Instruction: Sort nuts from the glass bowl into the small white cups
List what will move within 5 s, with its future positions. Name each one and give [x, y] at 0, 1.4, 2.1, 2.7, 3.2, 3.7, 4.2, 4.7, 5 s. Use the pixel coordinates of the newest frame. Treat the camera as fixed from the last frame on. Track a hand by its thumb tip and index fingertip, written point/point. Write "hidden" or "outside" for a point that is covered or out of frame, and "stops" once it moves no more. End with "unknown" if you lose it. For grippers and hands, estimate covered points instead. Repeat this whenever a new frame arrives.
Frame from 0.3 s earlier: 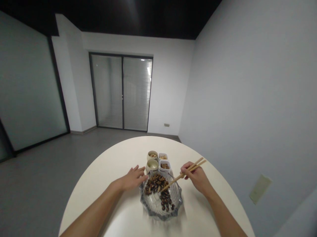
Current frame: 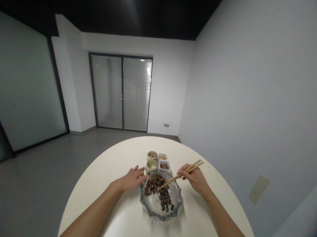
pair of wooden chopsticks: [181, 175] [187, 169] [186, 171] [180, 166] [191, 171] [192, 171] [195, 171] [189, 177] [188, 175]
right hand: [177, 170]/[179, 173] [181, 165]/[182, 168] [180, 166]/[179, 167] [178, 159]/[174, 167] [191, 164]/[184, 170] [189, 165]/[183, 168] [191, 164]/[184, 168] [185, 169]/[182, 180] [184, 169]/[180, 176]

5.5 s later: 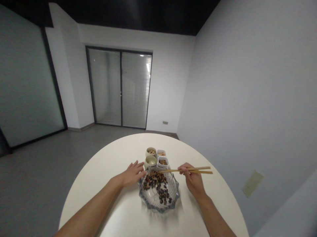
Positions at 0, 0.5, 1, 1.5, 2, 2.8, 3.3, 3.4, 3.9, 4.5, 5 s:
right hand: [182, 166]/[178, 171] [182, 166]/[179, 174] [182, 166]/[178, 171] [180, 167]/[176, 174] [183, 166]/[179, 173] [181, 165]/[177, 171] [183, 164]/[179, 168] [183, 164]/[179, 168] [183, 164]/[179, 169] [183, 164]/[179, 169] [188, 162]/[183, 167]

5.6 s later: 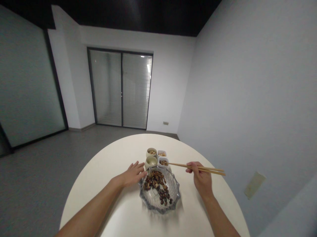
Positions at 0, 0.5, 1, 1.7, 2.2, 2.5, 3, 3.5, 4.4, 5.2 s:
pair of wooden chopsticks: [196, 168] [191, 167] [192, 171] [188, 173] [188, 172] [183, 175] [184, 172] [182, 175] [187, 173] [188, 173]
right hand: [192, 162]/[187, 165] [186, 162]/[182, 166] [190, 165]/[185, 174] [189, 163]/[183, 172] [188, 162]/[183, 172] [181, 162]/[180, 176] [179, 161]/[179, 174] [177, 166]/[177, 177] [183, 166]/[181, 174] [184, 167]/[183, 173]

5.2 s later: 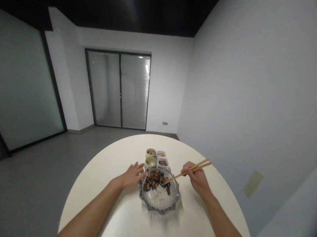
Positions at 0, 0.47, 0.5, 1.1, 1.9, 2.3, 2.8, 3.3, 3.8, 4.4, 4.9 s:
right hand: [183, 166]/[182, 173] [182, 166]/[184, 172] [182, 165]/[184, 171] [180, 165]/[179, 167] [178, 166]/[180, 172] [180, 165]/[182, 178] [180, 165]/[184, 178] [182, 164]/[183, 177] [178, 162]/[176, 171] [173, 165]/[172, 168] [178, 168]/[181, 179]

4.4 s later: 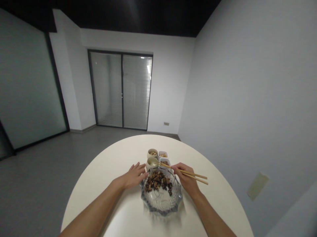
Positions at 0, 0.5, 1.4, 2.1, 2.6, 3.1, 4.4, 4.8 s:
pair of wooden chopsticks: [182, 172] [189, 175] [183, 178] [183, 179] [187, 176] [187, 173] [193, 171] [194, 170]
right hand: [173, 166]/[171, 169] [177, 169]/[181, 180] [172, 175]/[173, 180] [171, 177]/[171, 181] [177, 170]/[176, 178] [179, 168]/[178, 176] [184, 162]/[180, 168] [185, 162]/[181, 169]

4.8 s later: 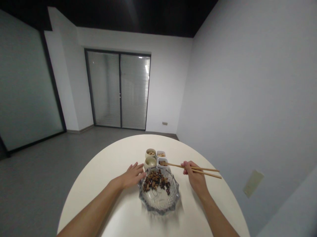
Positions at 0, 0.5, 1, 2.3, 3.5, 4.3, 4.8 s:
pair of wooden chopsticks: [194, 169] [187, 172] [186, 172] [190, 170] [189, 168] [183, 169] [181, 170]
right hand: [184, 161]/[181, 168] [178, 165]/[177, 175] [179, 165]/[176, 175] [181, 164]/[178, 171] [184, 160]/[180, 168] [174, 162]/[170, 168] [172, 165]/[169, 169]

